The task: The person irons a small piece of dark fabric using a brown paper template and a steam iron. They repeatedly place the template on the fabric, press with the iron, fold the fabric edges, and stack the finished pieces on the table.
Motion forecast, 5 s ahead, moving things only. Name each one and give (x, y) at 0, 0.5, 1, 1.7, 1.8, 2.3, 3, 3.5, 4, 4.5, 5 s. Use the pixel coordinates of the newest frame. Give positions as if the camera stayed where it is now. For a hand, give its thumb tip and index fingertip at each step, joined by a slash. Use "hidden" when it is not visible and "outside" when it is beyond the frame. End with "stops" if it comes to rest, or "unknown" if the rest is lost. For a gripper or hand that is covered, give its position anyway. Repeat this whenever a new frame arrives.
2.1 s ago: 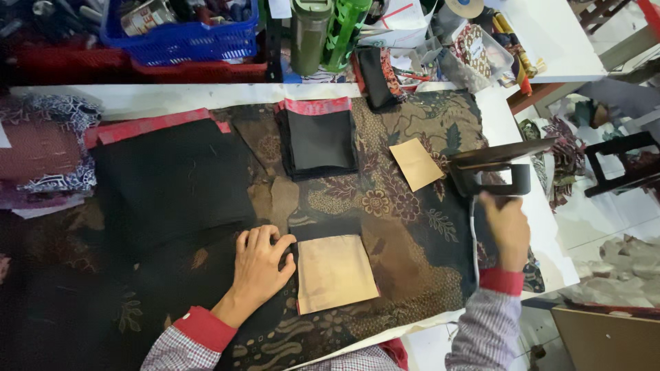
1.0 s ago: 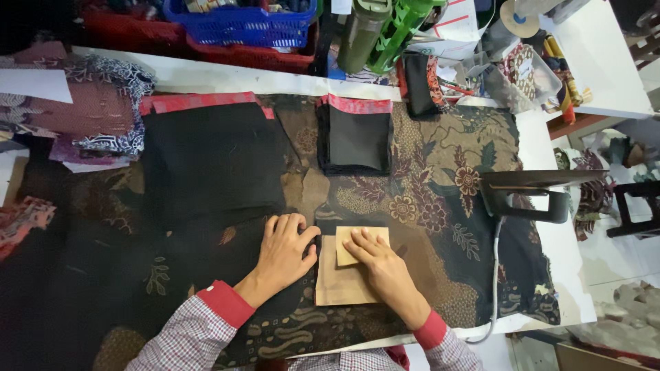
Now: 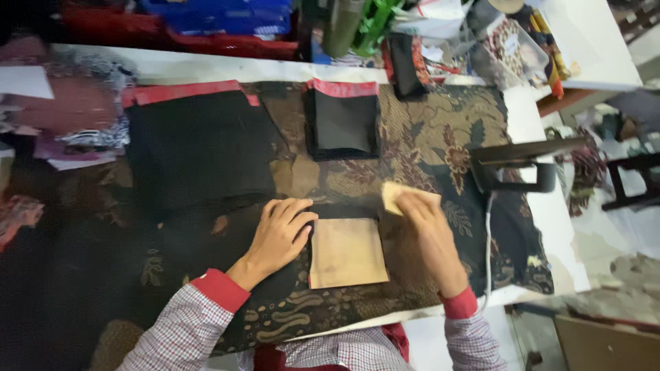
large brown paper template: (348, 251) (348, 263) (437, 153) stops
small brown paper card: (410, 200) (452, 202) stops
black fabric piece with red trim: (345, 211) (347, 213) (347, 244) (347, 241) (348, 237) (368, 164) (348, 97) (348, 101) (349, 99) (355, 106) (354, 99)
left hand: (308, 228)/(312, 217) (312, 231)/(317, 217) (301, 274)/(299, 265) (320, 273)/(323, 266) (326, 258)/(328, 252) (336, 137)/(335, 134) (319, 63)/(318, 67) (323, 59)/(319, 68) (324, 68)/(315, 65) (362, 98)/(376, 75) (372, 113)/(378, 74)
right hand: (411, 221)/(398, 196) (395, 290)/(383, 277) (426, 247)/(427, 234) (375, 295)/(381, 266) (377, 283)/(379, 264) (413, 143)/(409, 138) (381, 68)/(380, 74) (377, 70)/(376, 75) (380, 68)/(391, 72) (380, 121)/(390, 134) (380, 122)/(385, 131)

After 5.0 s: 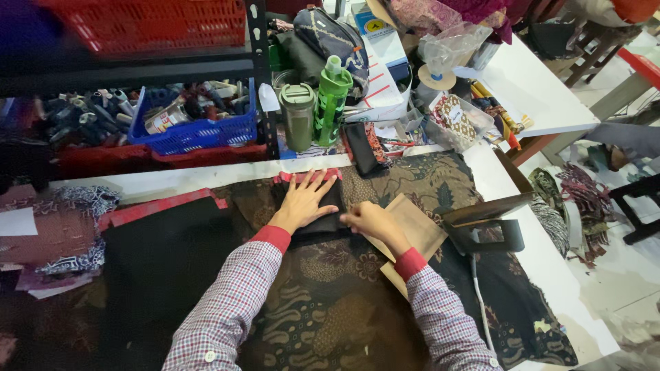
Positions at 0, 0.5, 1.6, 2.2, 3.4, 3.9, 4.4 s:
steam iron: (485, 224) (485, 224) (485, 224) (485, 218) (460, 317) (502, 231) (505, 233)
black fabric piece with red trim: hidden hidden (186, 237) (328, 304) (327, 329) (326, 280) (320, 321)
left hand: (336, 211)/(334, 176) (311, 203)/(302, 178) (181, 212)/(171, 207) (316, 298)/(318, 293) (304, 297)/(299, 295) (313, 281)/(310, 270) outside/(341, 365)
right hand: (344, 218)/(352, 225) (318, 206)/(321, 179) (453, 291)/(457, 278) (488, 226)/(498, 221) (448, 304)/(441, 293) (496, 255)/(510, 257) (417, 273)/(413, 258)

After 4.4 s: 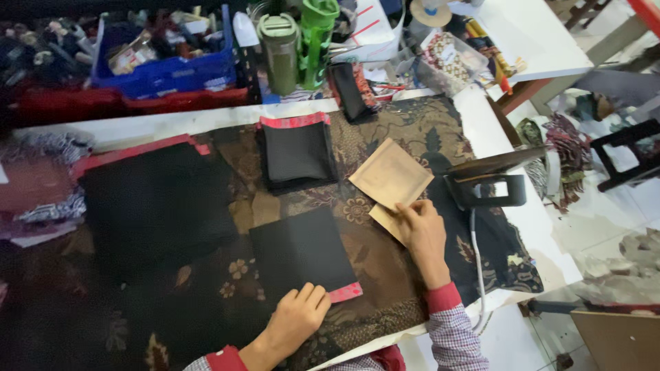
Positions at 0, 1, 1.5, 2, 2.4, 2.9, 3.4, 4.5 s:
large brown paper template: (391, 175) (296, 275) (299, 271) (302, 271) stops
black fabric piece with red trim: (303, 260) (289, 231) stops
left hand: (319, 309)/(323, 299) (274, 303)/(261, 248) (277, 317)/(265, 250) (279, 319)/(269, 250) (282, 320)/(272, 253) stops
right hand: (400, 217)/(398, 203) (347, 306)/(334, 294) (347, 305)/(339, 292) (347, 300)/(339, 280) stops

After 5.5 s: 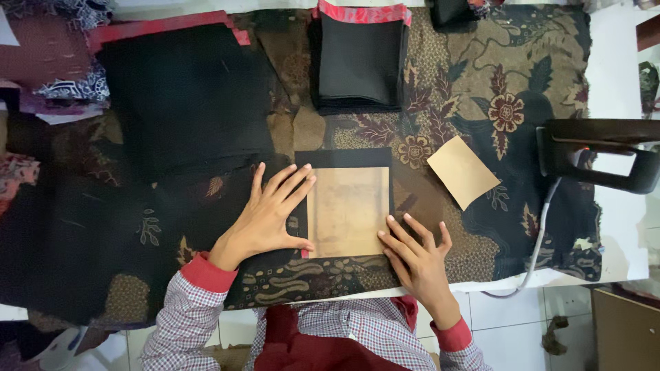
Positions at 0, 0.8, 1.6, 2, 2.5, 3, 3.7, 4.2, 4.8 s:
steam iron: (598, 151) (598, 151) (598, 151) (598, 151) (627, 153) (431, 264) (410, 235) (403, 200) (410, 238)
left hand: (314, 252)/(313, 177) (351, 245)/(377, 203) (376, 232)/(400, 215) (374, 231)/(394, 214) (373, 234)/(392, 217) (379, 233)/(387, 220) (365, 209)/(371, 190) (360, 205)/(362, 190) (350, 226)/(385, 171)
right hand: (385, 251)/(381, 232) (390, 247)/(392, 227) (384, 262)/(396, 237) (475, 229)/(513, 215) (636, 167)/(642, 168) (440, 258)/(456, 264) (415, 223)/(441, 229) (405, 187)/(434, 194) (410, 226)/(437, 232)

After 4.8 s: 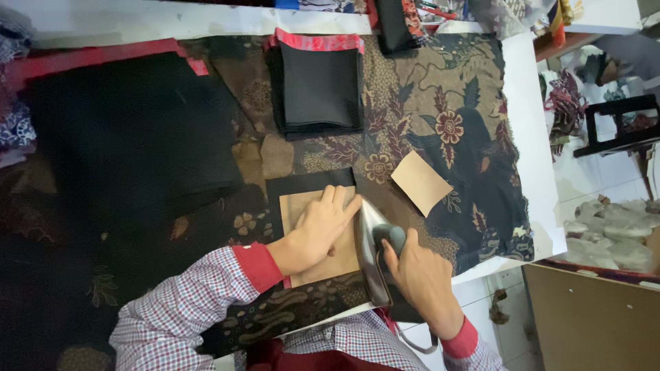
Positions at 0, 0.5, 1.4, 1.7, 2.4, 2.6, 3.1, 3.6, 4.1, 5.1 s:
steam iron: (386, 256) (493, 212) (508, 151) (508, 151) (508, 151) (508, 151) (508, 151) (508, 151) (508, 151) (494, 170)
large brown paper template: (320, 235) (334, 239) (333, 236) (332, 237) (332, 243) (332, 252) (321, 252) (322, 247) (327, 248) (326, 250)
small brown paper card: (422, 183) (422, 183) (415, 189) (379, 225) (353, 169) (412, 145) (410, 165) stops
left hand: (327, 251)/(354, 194) (327, 253)/(357, 203) (328, 253)/(355, 202) (329, 255)/(354, 200) (328, 260)/(330, 195) (307, 266)/(309, 204) (277, 257)/(281, 219) (283, 275)/(267, 252) (291, 283)/(285, 233) (290, 286)/(285, 233)
right hand: (384, 244)/(408, 246) (509, 224)/(512, 212) (421, 212)/(408, 187) (387, 241)/(364, 223) (375, 187)/(352, 167) (415, 167)/(415, 136) (314, 274)/(296, 241) (311, 272)/(296, 239) (309, 274)/(299, 239) (502, 184)/(503, 178)

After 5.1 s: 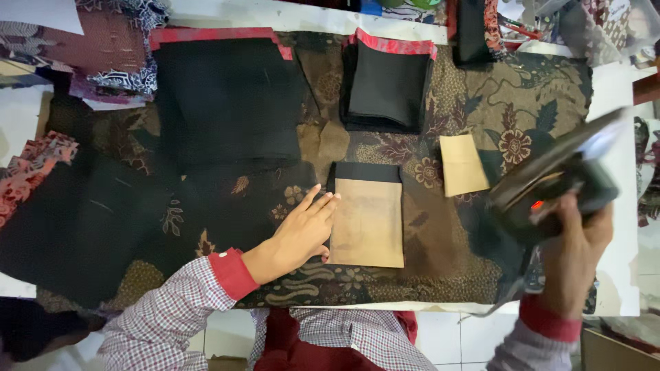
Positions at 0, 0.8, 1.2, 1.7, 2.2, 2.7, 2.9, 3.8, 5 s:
steam iron: (557, 185) (360, 289) (352, 267) (351, 237) (351, 212) (361, 199) (403, 215) (567, 179) (567, 179)
large brown paper template: (367, 223) (367, 223) (367, 223) (367, 223) (367, 223) (367, 223) (367, 223) (355, 218) (343, 232)
small brown paper card: (463, 165) (463, 165) (463, 165) (463, 165) (463, 165) (463, 165) (463, 165) (451, 155) (326, 182)
black fabric piece with red trim: (367, 172) (369, 173) (371, 173) (378, 171) (374, 171) (332, 184) (348, 172) (357, 167) (357, 167)
left hand: (324, 259)/(330, 209) (323, 226)/(334, 206) (333, 205)/(333, 207) (342, 168)/(347, 166) (350, 141)/(353, 134) (325, 254)/(335, 242) (329, 255)/(337, 243) (368, 263)/(367, 251) (380, 271)/(376, 256)
right hand: (564, 199)/(566, 195) (350, 307)/(374, 295) (345, 271)/(368, 269) (345, 239)/(369, 238) (347, 203)/(370, 206) (359, 188)/(382, 185) (415, 204)/(431, 196) (424, 168)/(447, 153) (342, 204)/(317, 184)

